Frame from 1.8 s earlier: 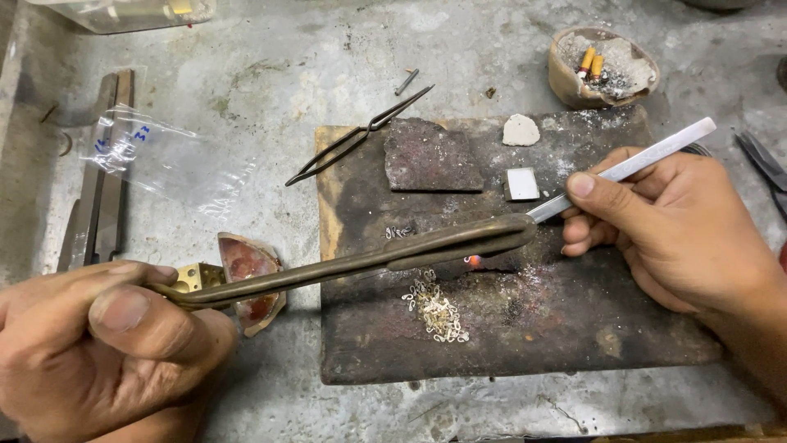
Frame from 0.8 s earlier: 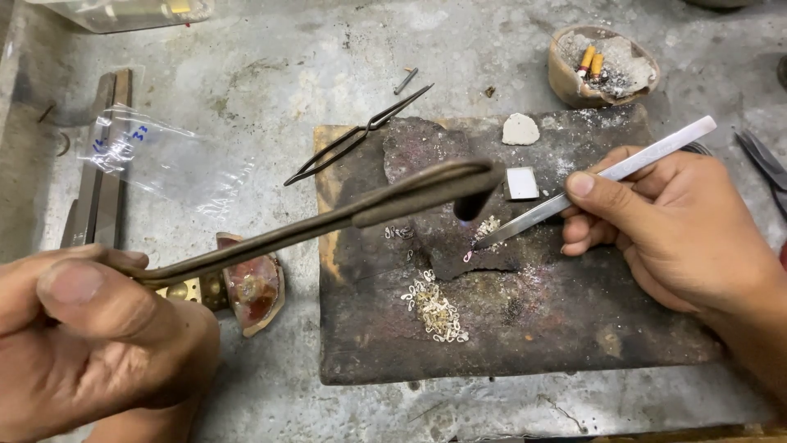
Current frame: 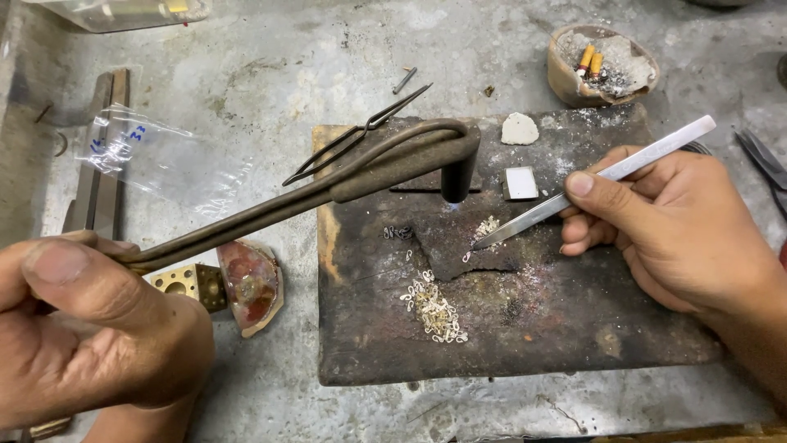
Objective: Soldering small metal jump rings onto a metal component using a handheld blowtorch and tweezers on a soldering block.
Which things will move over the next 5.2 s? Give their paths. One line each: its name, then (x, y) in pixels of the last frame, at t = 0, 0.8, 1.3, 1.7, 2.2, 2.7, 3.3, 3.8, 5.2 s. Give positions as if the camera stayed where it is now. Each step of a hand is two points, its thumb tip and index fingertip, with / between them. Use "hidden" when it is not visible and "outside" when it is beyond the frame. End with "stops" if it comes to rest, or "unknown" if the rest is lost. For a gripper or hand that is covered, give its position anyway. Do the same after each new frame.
brass blowtorch: (314, 197) (306, 182) (313, 183) (309, 187) (308, 195) (338, 255) (313, 202) (317, 211) (351, 274)
long steel tweezers: (599, 182) (639, 203) (642, 239) (636, 284) (629, 284) (620, 231) (669, 295) (625, 316) (623, 311)
small metal link: (466, 256) (470, 237) (471, 246) (475, 238) (470, 246) stops
left hand: (33, 252)/(105, 262) (34, 226)/(96, 245) (45, 233)/(91, 242) (36, 242)/(83, 246) (43, 237)/(104, 275) (108, 267)/(154, 308) (52, 246)/(116, 279) (57, 248)/(119, 284) (117, 294)/(120, 293)
right hand: (576, 184)/(580, 203) (605, 211)/(615, 207) (639, 254)/(666, 231) (624, 291)/(608, 269) (623, 277)/(631, 272) (614, 239)/(635, 215) (634, 296)/(639, 270) (595, 323)/(609, 287) (597, 321)/(615, 289)

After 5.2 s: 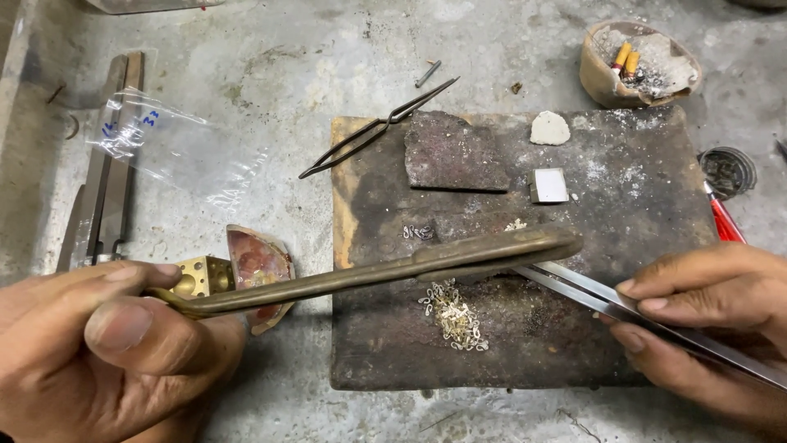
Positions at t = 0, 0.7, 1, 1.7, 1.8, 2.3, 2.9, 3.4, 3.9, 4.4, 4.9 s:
brass blowtorch: (369, 274) (370, 283) (370, 282) (372, 284) (370, 281) (369, 280) (355, 224) (333, 194) (350, 206) (380, 267) (382, 266)
long steel tweezers: (658, 326) (657, 327) (657, 325) (659, 325) (658, 323) (655, 323) (651, 317) (662, 336) (590, 363) (585, 350) (587, 351)
left hand: (122, 287)/(125, 285) (110, 294)/(118, 293) (121, 286)/(118, 284) (156, 280)/(134, 287) (132, 280)/(124, 286) (134, 280)/(136, 290) (85, 260)/(123, 263) (63, 234)/(107, 238) (84, 233)/(135, 265) (119, 279)/(118, 271) (111, 284)/(121, 272)
right hand: (627, 335)/(650, 302) (626, 336)/(652, 303) (625, 335)/(651, 302) (628, 333)/(652, 299) (628, 333)/(653, 300) (626, 335)/(652, 302) (627, 331)/(652, 299) (638, 352)/(657, 303) (612, 385)/(587, 344) (610, 393)/(588, 340) (608, 381)/(588, 338)

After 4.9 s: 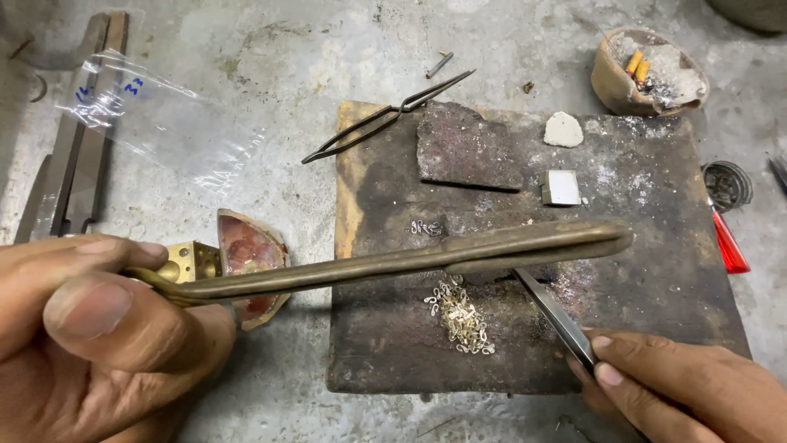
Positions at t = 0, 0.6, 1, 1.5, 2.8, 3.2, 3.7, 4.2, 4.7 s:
brass blowtorch: (393, 263) (395, 265) (395, 263) (395, 263) hidden hidden (243, 104) (130, 126) (138, 128)
long steel tweezers: (590, 359) (590, 360) (591, 359) (590, 359) (585, 355) (580, 350) (581, 353) (538, 394) (668, 412)
small metal link: (498, 249) (498, 249) (498, 249) (498, 249) (498, 249) (498, 249) (495, 245) (416, 243) hidden
left hand: (87, 270)/(97, 256) (88, 272)/(104, 256) (97, 264)/(103, 258) (70, 282)/(104, 265) unknown
right hand: (612, 390)/(592, 345) (612, 393)/(594, 342) (613, 393)/(596, 339) (614, 393)/(595, 339) (609, 390)/(590, 339) (595, 392)/(589, 351) (607, 418)/(596, 366) (520, 382)/(524, 353) (574, 373)/(589, 340)

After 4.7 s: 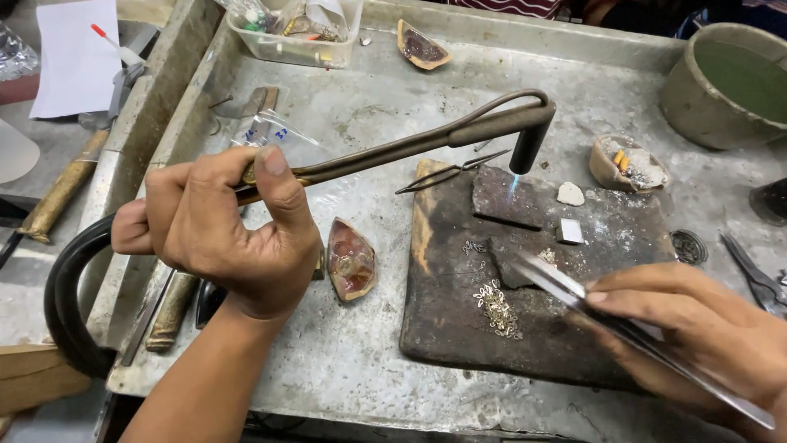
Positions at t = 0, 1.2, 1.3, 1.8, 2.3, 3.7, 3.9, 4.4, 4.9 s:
brass blowtorch: (400, 149) (435, 188) (435, 189) (436, 188) (439, 190) (432, 197) stops
long steel tweezers: (639, 340) (648, 286) (644, 288) (642, 294) (650, 284) (671, 242) stops
small metal link: hidden (521, 317) (521, 317) (521, 317) (532, 291) (532, 271) stops
left hand: (265, 149)/(270, 161) (297, 166)/(295, 182) (299, 167)/(297, 182) (301, 163)/(298, 181) (303, 165)/(299, 184) (300, 173)/(299, 193) stops
right hand: (584, 328)/(593, 295) (633, 296)/(631, 281) (627, 300)/(624, 281) (616, 310)/(612, 289) (639, 291)/(640, 275) (654, 250)/(649, 242) (649, 248)/(645, 239) (643, 255)/(637, 245) (645, 252)/(640, 243)

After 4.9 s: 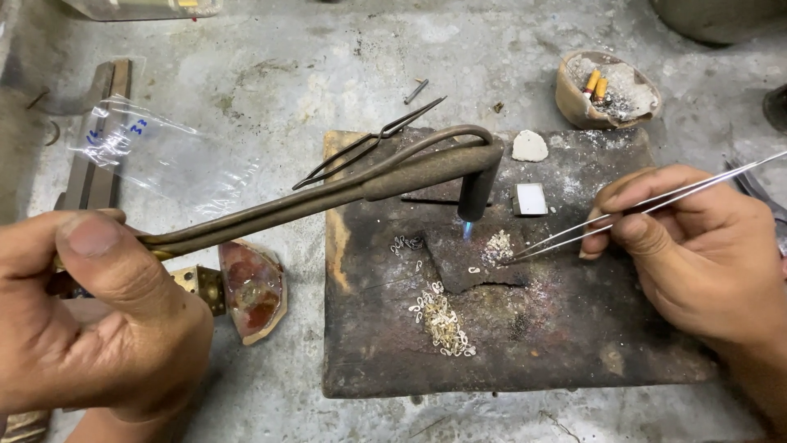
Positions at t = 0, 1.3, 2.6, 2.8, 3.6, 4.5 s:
brass blowtorch: (328, 197) (327, 199) (342, 214) (337, 211) (351, 228) (387, 298)
long steel tweezers: (646, 207) (667, 239) (664, 239) (666, 240) (668, 211) (662, 204)
left hand: (73, 223)/(114, 238) (71, 228)/(115, 232) (70, 239)/(125, 250) (71, 238)/(128, 253) (117, 251)/(127, 290) (158, 314)/(175, 291)
right hand: (618, 224)/(612, 210) (646, 263)/(626, 247) (639, 256)/(626, 245) (638, 257)/(626, 246) (639, 228)/(630, 212) (627, 225)/(619, 209)

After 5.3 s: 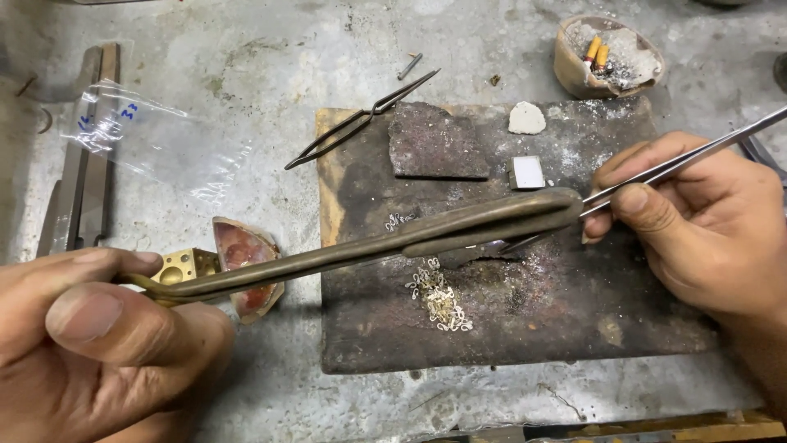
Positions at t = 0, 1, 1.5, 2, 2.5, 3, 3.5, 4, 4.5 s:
brass blowtorch: (363, 250) hidden hidden (309, 192) (350, 249) (357, 253) (354, 253) (343, 252) (342, 245)
long steel tweezers: (646, 180) (697, 133) (689, 135) (684, 142) (622, 163) (623, 163) (623, 163) (621, 163) (615, 169)
right hand: (619, 196)/(612, 182) (650, 134)/(650, 144) (644, 136)/(645, 141) (656, 142)/(652, 155) (589, 171)/(588, 182) stops

